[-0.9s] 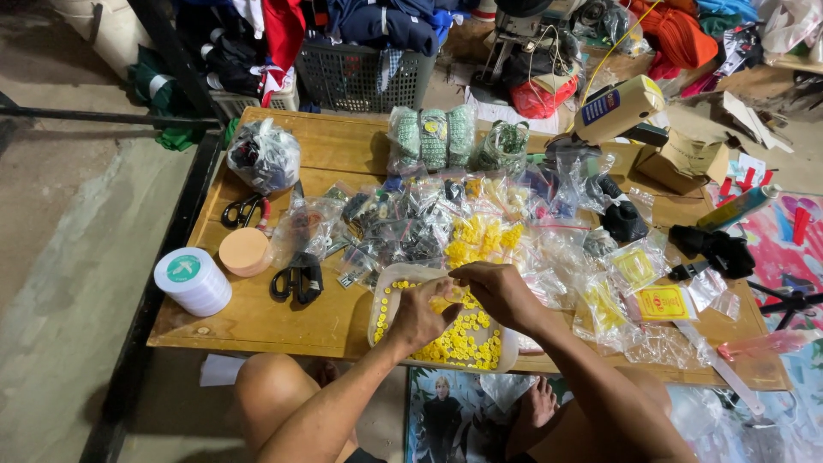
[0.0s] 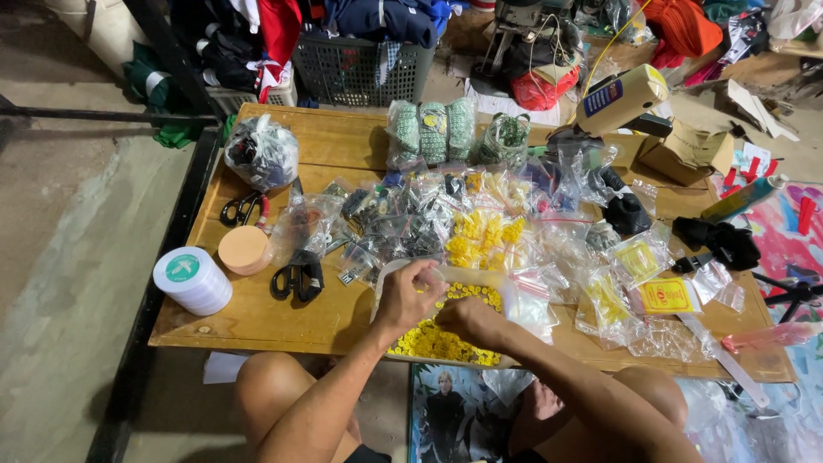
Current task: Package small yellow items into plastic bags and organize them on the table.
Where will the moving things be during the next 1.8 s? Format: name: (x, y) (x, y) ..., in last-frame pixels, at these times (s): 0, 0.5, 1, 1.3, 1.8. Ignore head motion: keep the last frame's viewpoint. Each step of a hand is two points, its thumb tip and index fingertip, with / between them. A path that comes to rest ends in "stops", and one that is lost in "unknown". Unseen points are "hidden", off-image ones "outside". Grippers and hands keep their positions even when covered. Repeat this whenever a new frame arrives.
small clear plastic bag of yellow buttons: (431, 280) (449, 288) (450, 286) (450, 286) (445, 312)
left hand: (446, 289)/(439, 269) (462, 303)/(457, 282) (460, 299)/(451, 284) (462, 300)/(452, 285) (444, 282)/(442, 285)
right hand: (439, 328)/(441, 332) (462, 281)/(455, 271) (464, 279)/(459, 273) (465, 271)/(466, 271) (455, 287)/(460, 294)

